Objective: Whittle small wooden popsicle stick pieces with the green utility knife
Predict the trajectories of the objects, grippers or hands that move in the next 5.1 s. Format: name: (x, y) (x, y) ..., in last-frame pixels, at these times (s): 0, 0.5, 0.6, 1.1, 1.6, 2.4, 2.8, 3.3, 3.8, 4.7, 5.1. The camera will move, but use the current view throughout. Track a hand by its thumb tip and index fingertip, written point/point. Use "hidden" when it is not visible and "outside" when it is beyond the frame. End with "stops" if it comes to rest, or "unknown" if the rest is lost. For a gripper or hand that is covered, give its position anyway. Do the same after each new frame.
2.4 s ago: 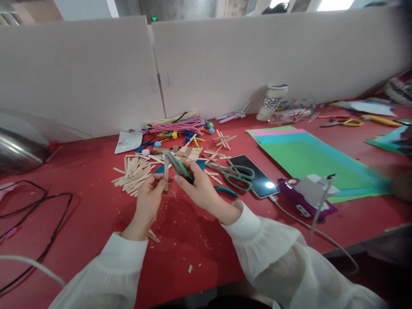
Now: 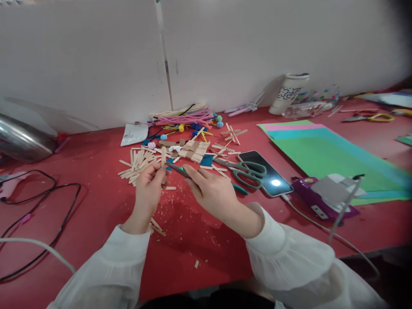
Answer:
green utility knife: (188, 175) (199, 167) (202, 165) (202, 165) (203, 163) (204, 163) (203, 168) (203, 174) (207, 167) (239, 194) (244, 209)
notched wooden popsicle stick: (164, 162) (169, 166) (179, 170) (186, 175) (185, 171) (181, 179) (174, 173) (183, 213) (186, 214) (191, 212) (191, 214)
left hand: (166, 170)/(167, 169) (171, 172)/(172, 171) (179, 176)/(179, 176) (189, 181)/(184, 187) (185, 178)/(187, 179) (186, 183)/(186, 179) (175, 171)/(174, 172) (178, 199)/(174, 204) (179, 211)/(179, 212) (189, 222)/(197, 197) (189, 228)/(200, 204)
right hand: (190, 180)/(184, 167) (189, 172)/(194, 170) (188, 171)/(197, 167) (186, 175)/(194, 167) (189, 169)/(197, 164) (189, 170)/(198, 165) (188, 174)/(197, 170) (197, 184)/(194, 158) (208, 167)/(201, 152) (212, 202)/(204, 200) (211, 210)/(204, 208)

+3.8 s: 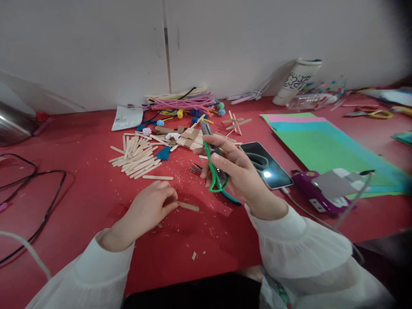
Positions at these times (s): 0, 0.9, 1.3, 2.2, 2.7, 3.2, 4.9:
green utility knife: (212, 156) (244, 187) (248, 203) (240, 200) (236, 202) (235, 218) (238, 214)
left hand: (176, 203)/(176, 203) (186, 214)/(195, 188) (186, 219)/(199, 195) (187, 222)/(197, 194) stops
right hand: (213, 157)/(205, 139) (214, 194)/(205, 193) (211, 202)/(204, 200) (205, 199)/(198, 198) (203, 200)/(197, 200) (201, 208)/(193, 208) (200, 206)/(192, 208)

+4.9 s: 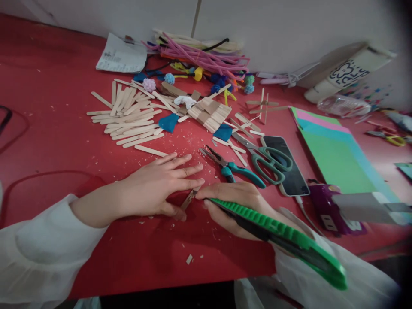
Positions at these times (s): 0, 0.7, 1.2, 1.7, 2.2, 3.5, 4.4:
green utility knife: (270, 232) (269, 213) (280, 215) (274, 217) (273, 224) (286, 226) (273, 229)
right hand: (209, 203)/(198, 203) (211, 196)/(201, 194) (214, 194)/(206, 193) (215, 195)/(204, 192) (214, 197)/(207, 198) (219, 196)/(212, 197) (213, 199)/(206, 201)

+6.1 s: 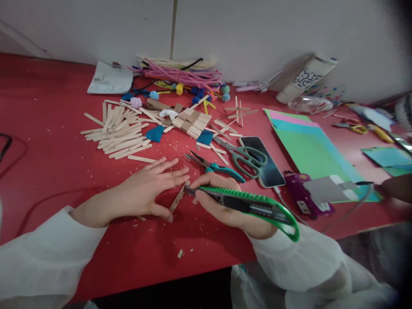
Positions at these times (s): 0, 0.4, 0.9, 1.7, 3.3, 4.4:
notched wooden popsicle stick: (178, 199) (179, 201) (182, 196) (183, 193) stops
left hand: (170, 219)/(188, 178) (177, 221)/(183, 179) (166, 205)/(176, 209) (168, 211)/(178, 211) (165, 206)/(183, 199) (164, 209)/(184, 199)

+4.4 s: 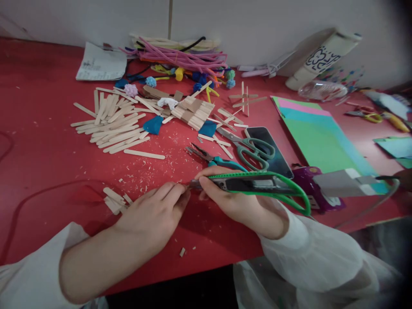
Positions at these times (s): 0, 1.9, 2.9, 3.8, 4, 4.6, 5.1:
green utility knife: hidden hidden (253, 185) (253, 174) stops
left hand: (164, 207)/(185, 195) (167, 208)/(178, 202) (180, 215)/(186, 194) (191, 259)/(196, 198) stops

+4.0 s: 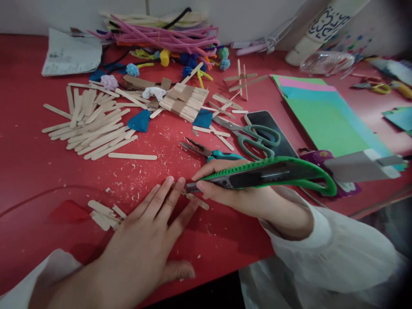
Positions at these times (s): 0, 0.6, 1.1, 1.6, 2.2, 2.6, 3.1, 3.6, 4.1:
green utility knife: (261, 174) (262, 173) (260, 171) (261, 179) (279, 230) (312, 156) (205, 155) (183, 160) (180, 161)
notched wooden popsicle stick: (189, 196) (190, 195) (190, 196) (190, 195) (186, 194) (191, 204) (194, 205) (194, 196) (186, 199)
left hand: (196, 270)/(195, 201) (194, 267)/(192, 198) (196, 268)/(196, 199) (196, 268)/(194, 198) (194, 266)/(192, 201) (184, 216)/(178, 197) (184, 202)/(182, 203) (181, 197)/(180, 197) (176, 201)/(174, 203)
right hand: (196, 184)/(195, 188) (197, 182)/(197, 187) (196, 181)/(195, 185) (195, 185)/(191, 186) (204, 204)/(192, 202) (220, 161)/(220, 181) (189, 179)/(222, 187) (193, 175)/(202, 165) (201, 200)/(193, 201)

